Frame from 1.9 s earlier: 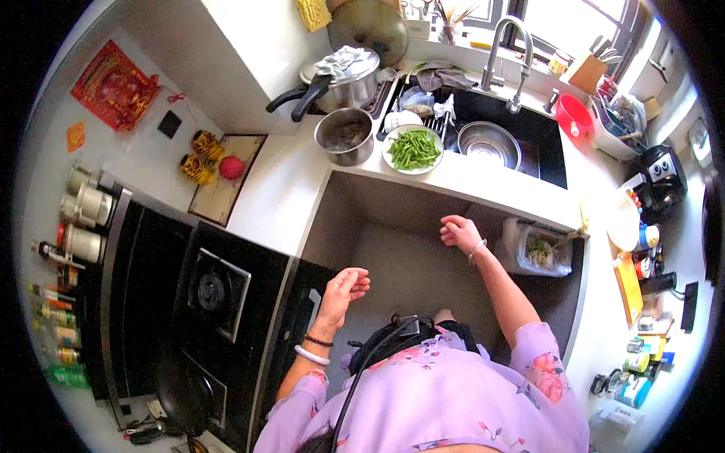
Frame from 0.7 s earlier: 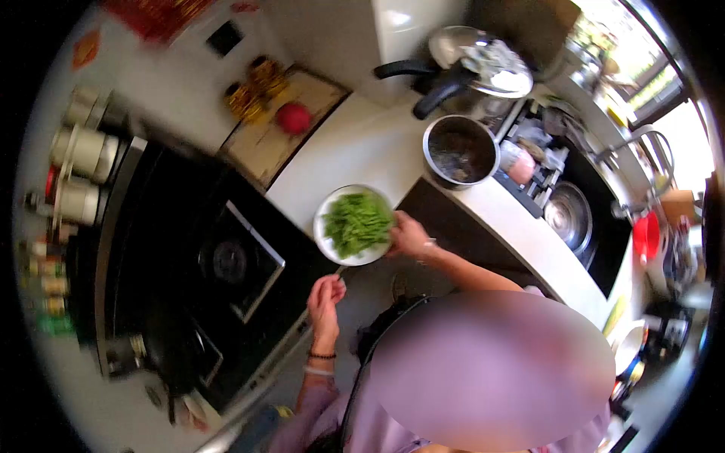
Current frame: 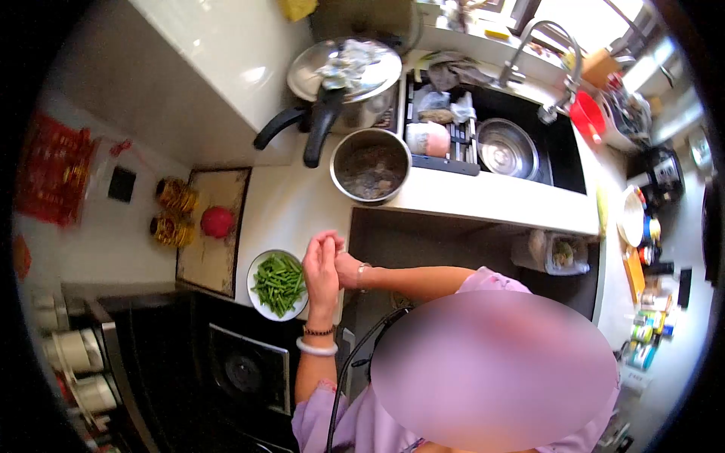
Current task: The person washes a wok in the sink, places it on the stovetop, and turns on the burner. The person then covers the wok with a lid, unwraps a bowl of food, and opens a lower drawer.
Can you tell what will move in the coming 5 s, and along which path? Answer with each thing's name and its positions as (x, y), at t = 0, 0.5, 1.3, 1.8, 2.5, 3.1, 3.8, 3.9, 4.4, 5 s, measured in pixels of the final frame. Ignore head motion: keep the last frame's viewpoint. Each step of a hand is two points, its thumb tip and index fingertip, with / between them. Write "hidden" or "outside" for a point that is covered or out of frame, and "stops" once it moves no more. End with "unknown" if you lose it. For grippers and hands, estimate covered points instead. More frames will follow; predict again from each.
steel pot with meat: (370, 166) (371, 165) (607, 265) (623, 298) stops
dish rack drawer: hidden hidden (586, 382) (586, 382) (586, 382) (564, 401) (523, 410) (519, 410) (520, 398) (538, 386)
left hand: (328, 240)/(335, 234) (356, 187)/(355, 189) (606, 274)/(607, 268) (626, 291)/(626, 291) (614, 289)/(610, 292) (548, 354)/(543, 357) (553, 373)/(548, 377) (552, 375)/(547, 378) (539, 371)/(535, 373) (521, 373)/(518, 377)
right hand: (317, 276)/(310, 265) (500, 291)/(494, 291) (576, 340)/(581, 334) (557, 367)/(563, 366) (568, 387)/(574, 389) (562, 400)/(569, 398) (529, 412)/(536, 405) (527, 412)/(536, 405) (537, 409)/(547, 403) (562, 403)/(587, 397)

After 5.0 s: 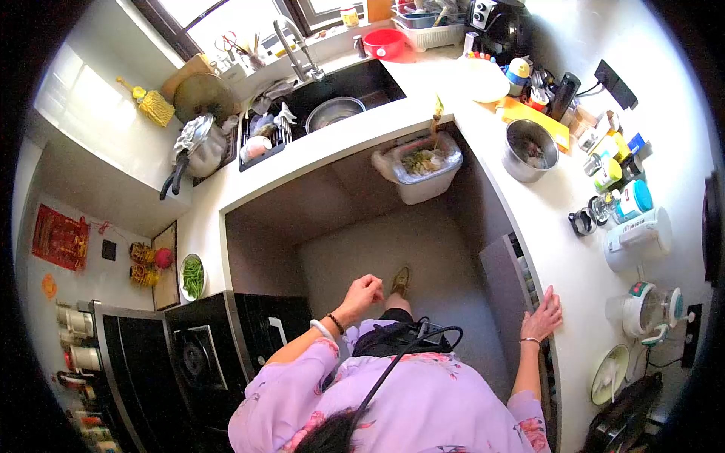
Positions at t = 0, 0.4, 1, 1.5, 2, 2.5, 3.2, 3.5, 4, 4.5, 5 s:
left hand: (379, 278)/(380, 285) (388, 278)/(389, 285) (403, 278)/(401, 285) (381, 276)/(380, 282) (366, 287)/(367, 294) (327, 299)/(330, 304) (421, 250)/(415, 255) (482, 314)/(475, 317) (495, 429)/(488, 425) (491, 444)/(487, 441) outside
right hand: (528, 312)/(554, 286) (549, 300)/(556, 282) (546, 304)/(556, 288) (564, 316)/(551, 310) (564, 312)/(554, 309) (554, 303)/(539, 295) (383, 401)/(383, 402) (367, 406)/(369, 403) outside outside outside

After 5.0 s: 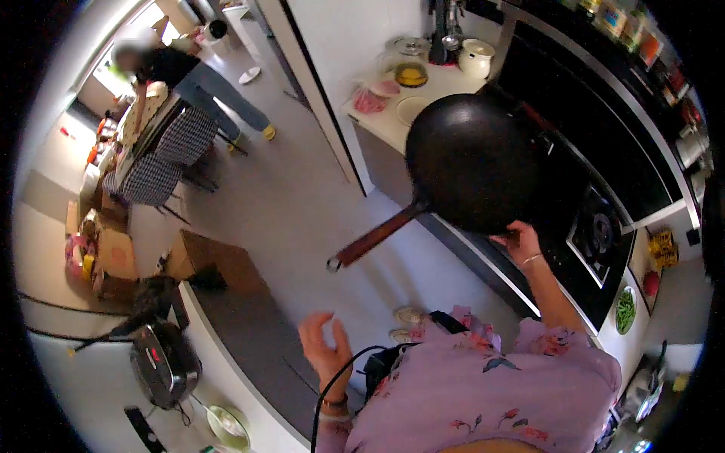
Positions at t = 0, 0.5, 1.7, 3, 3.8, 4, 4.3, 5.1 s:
black wok with wooden handle: (472, 164) (293, 280) outside outside outside outside outside outside
left hand: (338, 321)/(328, 315) (299, 358)/(311, 356) outside outside outside outside outside outside
right hand: (509, 224)/(508, 222) (369, 285)/(365, 269) outside outside outside outside outside outside

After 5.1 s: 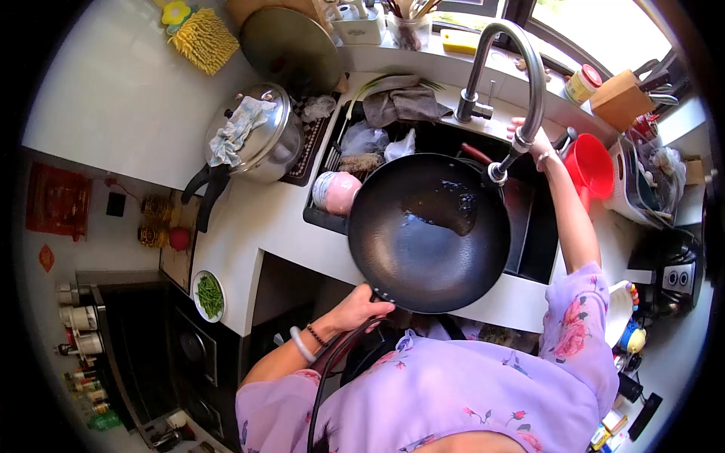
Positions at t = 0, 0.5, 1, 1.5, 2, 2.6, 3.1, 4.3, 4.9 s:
black wok with wooden handle: (428, 233) (316, 254) (291, 263) (303, 258) (288, 273) (300, 262) (328, 262) (339, 248) (407, 249)
steel wool scrubber: hidden hidden hidden hidden hidden (340, 108) (387, 68) (357, 196) (362, 237)
white dishcloth: (401, 146) (401, 146) hidden hidden hidden (363, 150) (387, 118) (408, 140) (408, 140)
left hand: (394, 307)/(389, 308) (310, 343)/(305, 346) (300, 352)/(298, 358) (304, 348)/(304, 339) (296, 363)/(296, 372) (300, 347)/(294, 358) (314, 349)/(311, 348) (329, 330)/(321, 338) (373, 319)/(363, 324)
right hand: (515, 126)/(510, 118) (402, 164)/(400, 162) (383, 149)/(382, 144) (385, 142)/(388, 138) (387, 139)/(383, 136) (338, 125)/(346, 97) (375, 78)/(392, 69) (368, 198)/(364, 188) (372, 249)/(369, 235)

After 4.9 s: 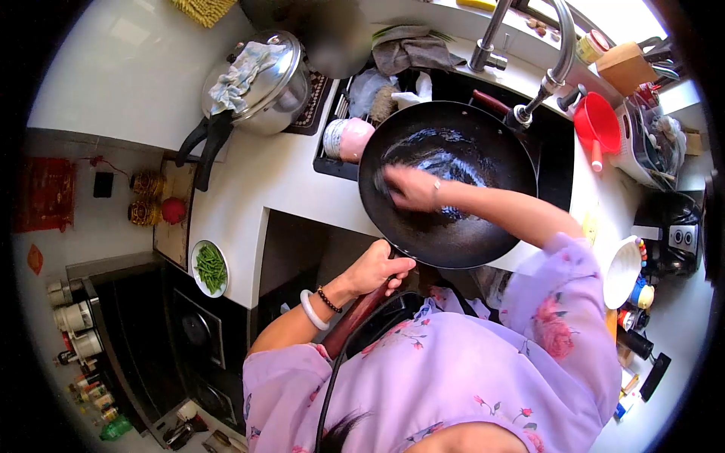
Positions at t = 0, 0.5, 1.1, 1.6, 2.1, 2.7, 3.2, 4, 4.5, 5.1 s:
black wok with wooden handle: (447, 185) (438, 187) (437, 179) (439, 167) (443, 167) (452, 94) (380, 79) (447, 130) (500, 136) (511, 142)
steel wool scrubber: (385, 181) (401, 214) (447, 235) (421, 228) (397, 204) (505, 169) (461, 127) hidden hidden hidden
left hand: (413, 265)/(402, 272) (408, 264)/(401, 265) (403, 258)/(399, 256) (407, 246)/(400, 249) (409, 239)/(398, 249) (394, 175)/(379, 130) (349, 185)/(334, 168) (418, 207)/(402, 199) (475, 188)/(469, 194) (482, 190)/(477, 198)
right hand: (396, 194)/(392, 179) (419, 219)/(414, 206) (458, 239)/(459, 226) (437, 241)/(429, 220) (405, 218)/(402, 199) (502, 173)/(507, 172) (458, 132)/(463, 131) (524, 91)/(521, 77) (523, 56)/(519, 34) (513, 59)/(510, 48)

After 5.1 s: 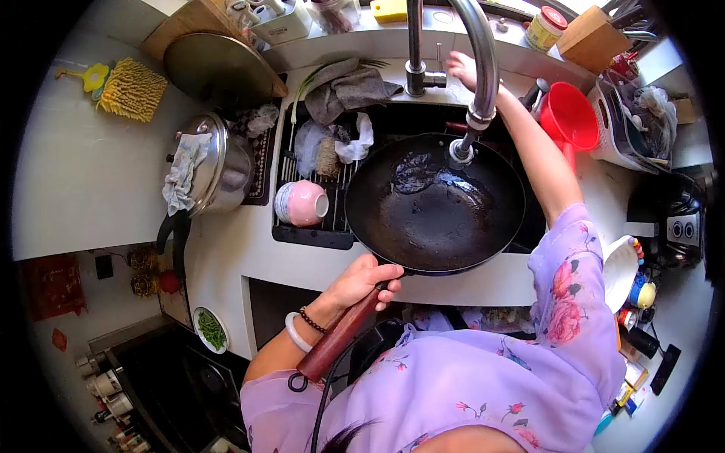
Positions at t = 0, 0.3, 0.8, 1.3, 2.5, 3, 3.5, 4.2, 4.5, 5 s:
black wok with wooden handle: (435, 204) (369, 211) (381, 230) (348, 204) (400, 186) (419, 189) (409, 196) (414, 204) (416, 204) (421, 204)
left hand: (403, 269)/(397, 279) (340, 310)/(334, 287) (332, 311)/(332, 309) (316, 294)/(304, 306) (369, 266)/(368, 270) (395, 275)/(390, 288) (377, 284)/(366, 286) stops
right hand: (450, 73)/(447, 59) (453, 111)/(439, 115) (451, 124)/(445, 133) (435, 116)/(423, 118) (459, 68)/(440, 56) (462, 91)/(454, 93) (473, 103)/(471, 105) (443, 60)/(449, 55) (438, 59)/(447, 65) (438, 62)/(443, 64)

